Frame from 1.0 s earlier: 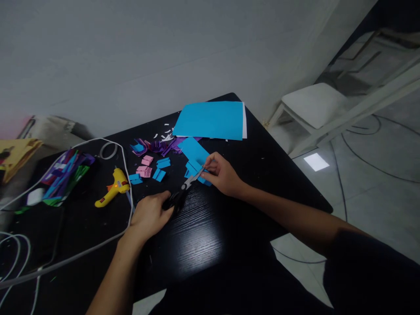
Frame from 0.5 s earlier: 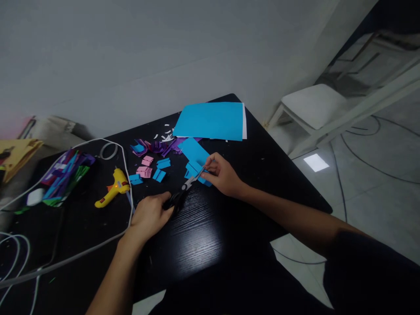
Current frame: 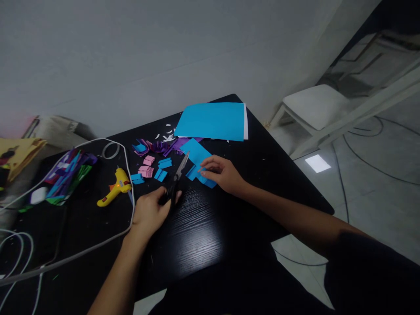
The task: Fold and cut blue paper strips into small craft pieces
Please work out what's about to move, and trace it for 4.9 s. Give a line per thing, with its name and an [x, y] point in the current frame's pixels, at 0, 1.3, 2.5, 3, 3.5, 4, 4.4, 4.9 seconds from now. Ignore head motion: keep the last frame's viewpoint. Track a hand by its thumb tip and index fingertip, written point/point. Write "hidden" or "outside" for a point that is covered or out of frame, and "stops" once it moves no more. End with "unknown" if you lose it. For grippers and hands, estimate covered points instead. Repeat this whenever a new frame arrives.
black-handled scissors: [176, 178] [159, 176] [186, 185] stops
small folded blue paper strip: [202, 176] [190, 196] [203, 166] [197, 167] stops
left hand: [179, 194]/[165, 205] [185, 194]/[176, 191] [180, 204]/[171, 210] stops
right hand: [200, 174]/[201, 168] [194, 194]/[192, 187] [206, 160]/[212, 155] [201, 173]/[204, 165] stops

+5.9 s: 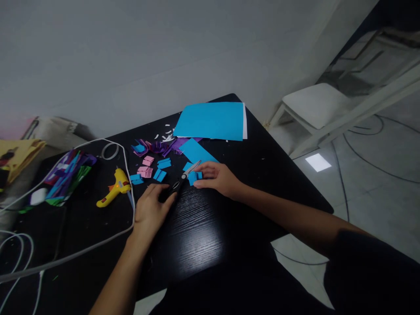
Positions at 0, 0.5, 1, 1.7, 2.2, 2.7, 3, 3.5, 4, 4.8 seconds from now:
small folded blue paper strip: [195, 178] [193, 183] [191, 194] [189, 196] [191, 200] [188, 199] [188, 200] [189, 199] stops
left hand: [174, 192]/[170, 187] [175, 190]/[172, 187] [187, 199]/[184, 191] [187, 200]/[188, 197] [186, 202]/[190, 200] [189, 202]/[190, 200] [188, 203]/[190, 202] [190, 202]/[188, 206] [191, 200]/[187, 204] [190, 199]/[187, 203]
right hand: [194, 187]/[193, 173] [192, 195]/[193, 181] [190, 204]/[189, 192] [192, 200]/[189, 194] [193, 200]/[191, 197] [192, 202]/[193, 196] [192, 204]/[194, 195] [192, 201]/[192, 191] stops

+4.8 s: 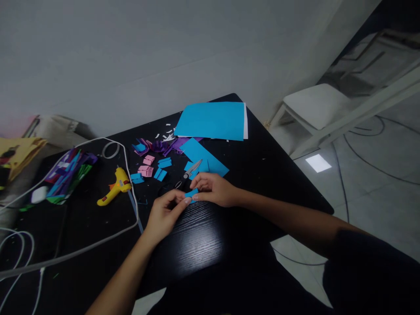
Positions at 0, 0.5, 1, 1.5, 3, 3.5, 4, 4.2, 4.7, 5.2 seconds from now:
yellow hot glue gun: [119, 185] [119, 185] [119, 185] [119, 185] [119, 185] [119, 182] [67, 242] [121, 243] [148, 197] [143, 190]
small folded blue paper strip: [191, 195] [190, 194] [189, 192] [190, 195] [193, 187] [192, 186] [192, 182] [194, 179] [195, 178] [186, 182]
left hand: [190, 199]/[188, 202] [187, 197]/[184, 200] [186, 196]/[184, 199] [190, 200]/[188, 203] [107, 217]/[106, 223] [115, 194]/[114, 187] [81, 245]/[86, 234] [126, 244]/[127, 231] [156, 196]/[155, 194] [151, 192]/[147, 196]
right hand: [192, 200]/[192, 189] [193, 197]/[194, 184] [193, 195]/[193, 185] [192, 193]/[193, 187] [196, 187]/[193, 184] [194, 187]/[193, 184] [193, 186]/[195, 181] [195, 182]/[197, 176] [196, 180]/[199, 176] [188, 184]/[191, 181]

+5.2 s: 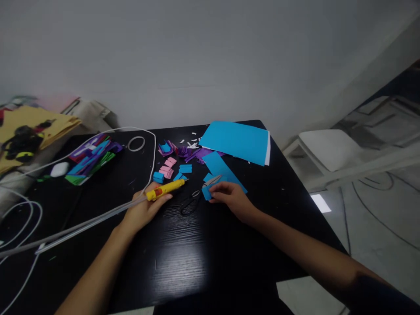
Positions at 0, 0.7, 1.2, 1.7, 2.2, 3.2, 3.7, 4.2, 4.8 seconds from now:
yellow hot glue gun: [165, 190] [165, 188] [164, 192] [165, 190] [164, 190] [167, 192] [168, 192] [157, 187] [159, 198]
small folded blue paper strip: [207, 192] [193, 178] [193, 179] [192, 179] [192, 180] [191, 179] [191, 178] [193, 179] [183, 196]
left hand: [170, 193]/[163, 196] [168, 191]/[168, 190] [168, 194]/[166, 194] [169, 191]/[164, 195] [169, 191]/[162, 196] [171, 194]/[163, 201] [172, 194]/[166, 199] [166, 189]/[160, 188] [175, 199]/[167, 197]
right hand: [210, 195]/[212, 192] [188, 185]/[197, 178] [191, 180]/[196, 177] [192, 180]/[195, 178] [192, 180]/[194, 179] [193, 179]/[193, 177] [193, 179]/[193, 176] [195, 176]/[195, 176] [178, 202]/[183, 191]

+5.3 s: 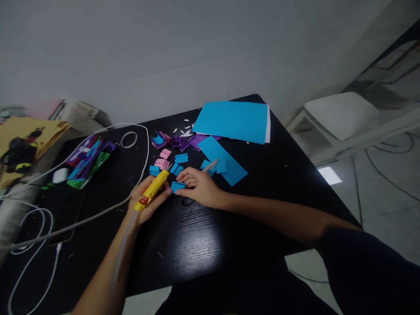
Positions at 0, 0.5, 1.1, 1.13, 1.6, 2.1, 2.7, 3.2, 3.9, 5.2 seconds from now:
yellow hot glue gun: [152, 190] [154, 191] [156, 182] [156, 182] [153, 181] [155, 179] [154, 178] [158, 185] [159, 185] [162, 186]
small folded blue paper strip: [178, 186] [175, 186] [183, 173] [183, 173] [188, 170] [186, 173] [188, 170] [190, 170] [187, 170] [185, 169]
left hand: [171, 189]/[164, 190] [172, 191]/[163, 191] [166, 184]/[158, 182] [166, 184]/[158, 182] [163, 182]/[158, 181] [163, 179]/[155, 181] [163, 180]/[158, 181] [167, 185]/[163, 186] [167, 185]/[160, 192] [170, 188]/[161, 195]
right hand: [174, 194]/[178, 181] [175, 194]/[178, 182] [187, 173]/[185, 165] [187, 172]/[187, 165] [191, 168]/[186, 163] [188, 173]/[191, 170] [186, 171]/[189, 168] [187, 170]/[189, 166] [185, 173]/[187, 167] [186, 168]/[187, 164]

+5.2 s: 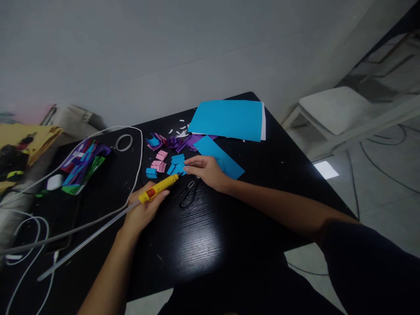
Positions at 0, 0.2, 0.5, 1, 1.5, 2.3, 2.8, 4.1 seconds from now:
small folded blue paper strip: [181, 170] [181, 170] [181, 169] [184, 170] [187, 171] [216, 199] stops
left hand: [166, 190]/[158, 197] [167, 190]/[158, 198] [166, 189]/[159, 196] [164, 186]/[159, 187] [160, 185]/[157, 183] [166, 185]/[163, 187] stops
right hand: [182, 170]/[183, 165] [182, 169]/[183, 165] [182, 169]/[183, 165] [183, 165]/[183, 165] [183, 175]/[186, 162] [225, 224]/[213, 207] [225, 228]/[214, 206] [223, 223]/[211, 204]

